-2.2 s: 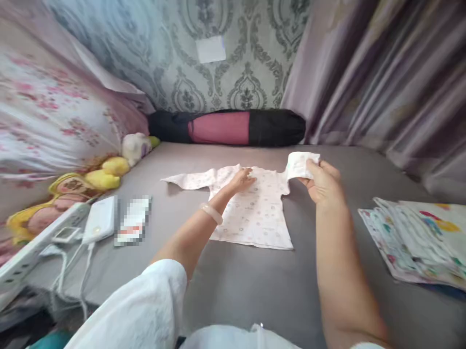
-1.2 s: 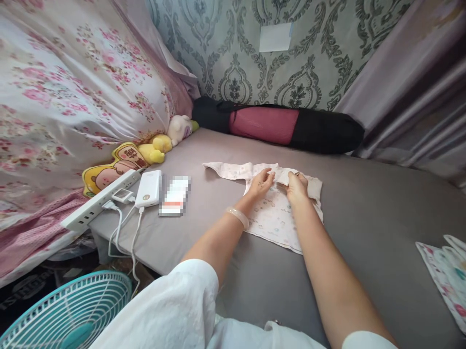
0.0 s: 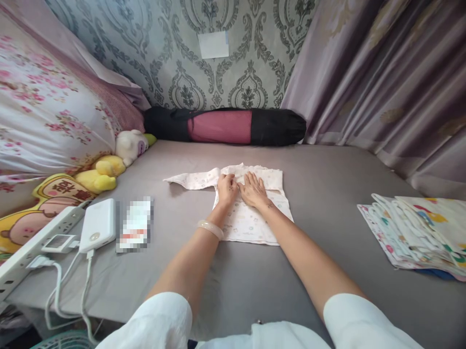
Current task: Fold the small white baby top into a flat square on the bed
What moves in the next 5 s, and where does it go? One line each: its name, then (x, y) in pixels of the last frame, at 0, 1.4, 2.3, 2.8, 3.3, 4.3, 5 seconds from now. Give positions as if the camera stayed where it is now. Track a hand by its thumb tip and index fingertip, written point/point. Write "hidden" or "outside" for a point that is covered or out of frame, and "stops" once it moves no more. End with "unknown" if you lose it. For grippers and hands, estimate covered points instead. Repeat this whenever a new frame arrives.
left hand: (231, 182)/(236, 176) (231, 184)/(236, 178) (234, 182)/(235, 181) (234, 180)/(234, 179) (246, 183)/(243, 176) (245, 191)/(241, 181) (237, 227)/(241, 212)
right hand: (240, 183)/(246, 175) (263, 176)/(271, 170) (241, 176)/(239, 168) (238, 175)/(238, 168) (250, 177)/(256, 169) (265, 194)/(267, 183) (267, 218)/(265, 203)

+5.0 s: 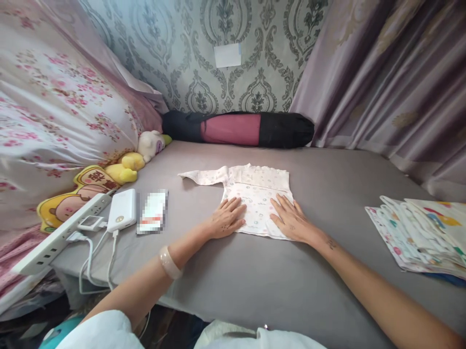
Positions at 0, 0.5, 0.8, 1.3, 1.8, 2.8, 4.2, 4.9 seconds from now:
left hand: (243, 220)/(247, 207) (198, 181)/(197, 184) (197, 171)/(194, 175) (187, 162)/(184, 162) (191, 146)/(187, 145) (266, 174)/(264, 171) (255, 180)/(252, 172) (253, 178)/(249, 174)
right hand: (272, 214)/(271, 201) (246, 184)/(248, 176) (240, 173)/(243, 169) (235, 175)/(234, 170) (231, 178)/(231, 170) (278, 166)/(263, 169) (281, 176)/(280, 165) (257, 180)/(258, 172)

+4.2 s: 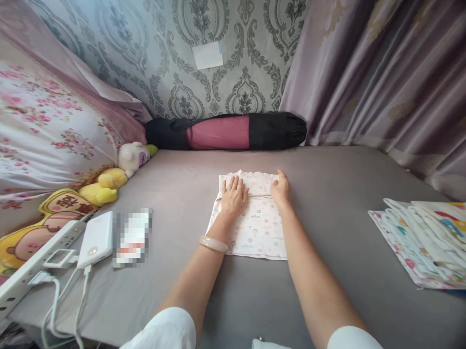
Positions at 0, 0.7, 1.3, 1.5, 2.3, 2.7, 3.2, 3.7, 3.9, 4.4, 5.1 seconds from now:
left hand: (246, 190)/(243, 181) (244, 187)/(241, 182) (240, 182)/(233, 176) (238, 183)/(229, 177) (237, 184)/(228, 178) (248, 188)/(245, 178) (250, 191)/(247, 181) (255, 192)/(247, 181) (255, 192)/(248, 181) (245, 188)/(240, 180) (246, 186)/(239, 177)
right hand: (274, 182)/(273, 170) (249, 189)/(250, 180) (256, 187)/(261, 178) (261, 186)/(268, 178) (270, 185)/(280, 179) (257, 186)/(261, 177) (256, 187)/(260, 179) (260, 173)/(259, 174) (260, 172)/(259, 173) (241, 172)/(239, 173) (253, 177)/(254, 169)

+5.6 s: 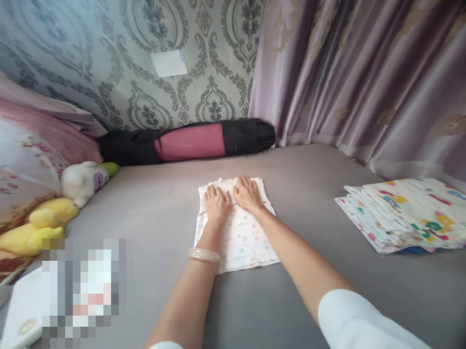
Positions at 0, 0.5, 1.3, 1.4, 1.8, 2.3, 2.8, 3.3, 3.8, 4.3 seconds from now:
white patterned baby top: (236, 222) (236, 222) (236, 222) (238, 223) (239, 230) (243, 242) (240, 231) (237, 218) (237, 210) (237, 209)
left hand: (227, 193)/(219, 188) (221, 200)/(216, 190) (203, 230)/(193, 221) (202, 241)/(192, 231) (204, 268)/(196, 241) (197, 284)/(199, 271) (190, 243)/(191, 239) (202, 212)/(201, 212) (204, 199)/(204, 200) (207, 196)/(198, 194)
right hand: (236, 186)/(238, 178) (247, 194)/(247, 184) (275, 222)/(273, 220) (278, 230)/(275, 223) (286, 250)/(279, 247) (299, 261)/(294, 256) (299, 228)/(291, 224) (269, 212)/(267, 195) (264, 198)/(263, 186) (262, 196)/(265, 185)

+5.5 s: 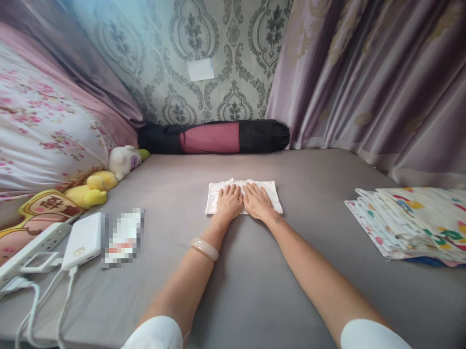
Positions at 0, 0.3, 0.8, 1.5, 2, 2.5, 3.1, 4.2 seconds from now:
left hand: (242, 196)/(244, 188) (241, 194)/(242, 184) (235, 192)/(236, 185) (226, 191)/(220, 184) (223, 190)/(217, 184) (219, 192)/(219, 191) (217, 192)/(220, 191) (209, 190)/(210, 182)
right hand: (246, 196)/(243, 186) (244, 194)/(241, 185) (248, 192)/(249, 182) (259, 190)/(265, 182) (263, 189)/(272, 182) (257, 188)/(263, 180) (246, 188)/(251, 180) unknown

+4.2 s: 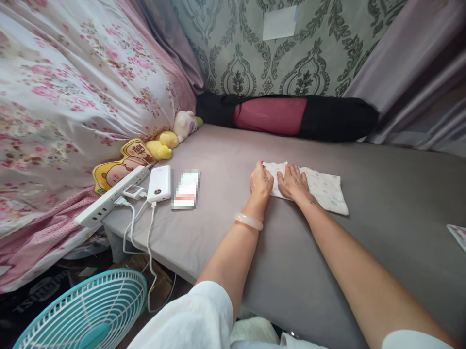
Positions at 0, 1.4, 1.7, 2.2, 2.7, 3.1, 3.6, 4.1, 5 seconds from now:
white patterned baby top: (300, 187) (301, 185) (301, 185) (301, 185) (301, 185) (298, 186) (299, 185) (307, 183) (317, 182)
left hand: (263, 170)/(264, 161) (253, 164)/(253, 154) (281, 177)/(285, 167) (292, 184)/(286, 173) (282, 174)/(280, 175) (272, 168)/(274, 167) (273, 170)/(272, 169) (277, 160)/(279, 157) (271, 170)/(279, 172)

